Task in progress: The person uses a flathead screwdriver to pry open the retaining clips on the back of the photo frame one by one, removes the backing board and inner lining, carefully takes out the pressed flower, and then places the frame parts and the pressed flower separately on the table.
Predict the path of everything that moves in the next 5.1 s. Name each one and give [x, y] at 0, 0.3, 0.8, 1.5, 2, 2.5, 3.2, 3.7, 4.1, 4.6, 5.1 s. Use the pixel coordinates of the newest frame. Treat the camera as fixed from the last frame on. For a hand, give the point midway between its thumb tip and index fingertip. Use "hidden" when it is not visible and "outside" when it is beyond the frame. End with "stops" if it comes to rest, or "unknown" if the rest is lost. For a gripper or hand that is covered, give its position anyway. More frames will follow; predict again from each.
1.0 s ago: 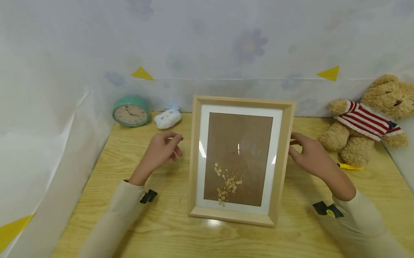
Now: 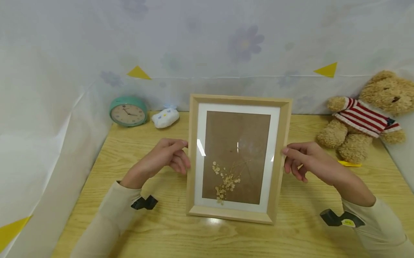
wooden photo frame: [236, 158] [236, 158] [237, 159] [239, 146] [240, 140] [242, 140] [242, 140] [239, 154] [236, 159] [235, 164] [233, 165]
left hand: [191, 145] [191, 143] [191, 147] [189, 145] [188, 143] [189, 141] [186, 141] [193, 138] [199, 148] [200, 158] [200, 161]
right hand: [285, 156] [286, 157] [286, 154] [292, 156] [295, 155] [298, 152] [302, 154] [286, 146] [275, 153] [271, 159] [270, 162]

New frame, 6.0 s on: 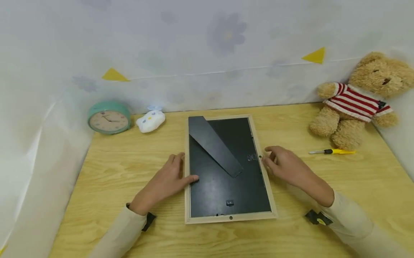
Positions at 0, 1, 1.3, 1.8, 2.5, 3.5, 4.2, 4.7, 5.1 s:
wooden photo frame: [226, 166] [226, 166] [226, 162] [229, 161] hidden hidden hidden [236, 160] [236, 160]
yellow-handled flathead screwdriver: [332, 151] [326, 150] [314, 145] [281, 144] [246, 162] [226, 175] [222, 174] [221, 176] [219, 177]
right hand: [268, 154] [326, 152] [311, 145] [282, 146] [245, 165] [225, 179] [221, 178] stops

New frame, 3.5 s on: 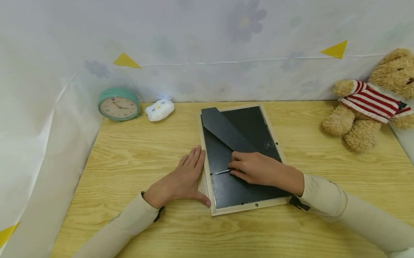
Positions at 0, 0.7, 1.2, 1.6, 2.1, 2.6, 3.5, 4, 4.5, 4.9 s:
yellow-handled flathead screwdriver: [234, 169] [231, 168] [229, 170] [227, 171] [222, 173] hidden hidden hidden hidden hidden
right hand: [232, 173] [228, 172] [228, 173] [228, 172] [226, 174] [222, 175] [200, 175] [195, 174] [197, 175] [200, 173]

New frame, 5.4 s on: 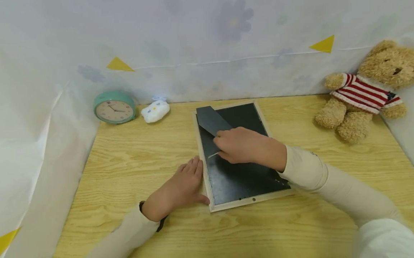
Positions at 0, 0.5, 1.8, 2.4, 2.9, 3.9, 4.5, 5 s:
yellow-handled flathead screwdriver: [224, 150] [242, 122] [264, 107] [279, 115] [288, 126] [297, 139] [300, 138] [258, 127]
left hand: [208, 181] [224, 211] [208, 192] [189, 174] [183, 165] [183, 143] [186, 138] [191, 154]
right hand: [221, 152] [239, 128] [258, 107] [272, 117] [281, 130] [294, 144] [295, 142] [256, 129]

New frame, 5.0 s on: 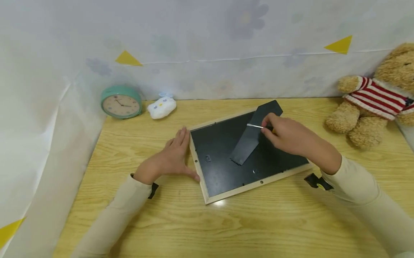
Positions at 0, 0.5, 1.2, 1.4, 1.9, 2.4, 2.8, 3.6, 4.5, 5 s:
yellow-handled flathead screwdriver: [267, 128] [224, 141] [215, 145] [214, 145] [214, 145] [213, 145] [213, 144] [201, 144] [198, 133] [189, 135]
right hand: [264, 131] [222, 143] [213, 147] [212, 147] [211, 148] [210, 149] [209, 148] [206, 148] [188, 154] [182, 155]

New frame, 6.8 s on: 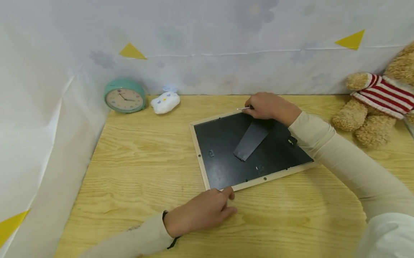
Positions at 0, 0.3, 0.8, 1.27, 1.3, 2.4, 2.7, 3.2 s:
wooden photo frame: [248, 147] [249, 146] [252, 146] [252, 156] [252, 156] [246, 160] [244, 158] [244, 157]
yellow-handled flathead screwdriver: [253, 108] [256, 109] [263, 111] [278, 123] [279, 124] [290, 144] [288, 147] [280, 133]
left hand: [238, 204] [234, 191] [221, 184] [212, 176] [211, 175] [204, 143] [203, 138] [202, 146]
right hand: [246, 112] [251, 114] [259, 117] [273, 128] [274, 129] [286, 151] [285, 154] [274, 139]

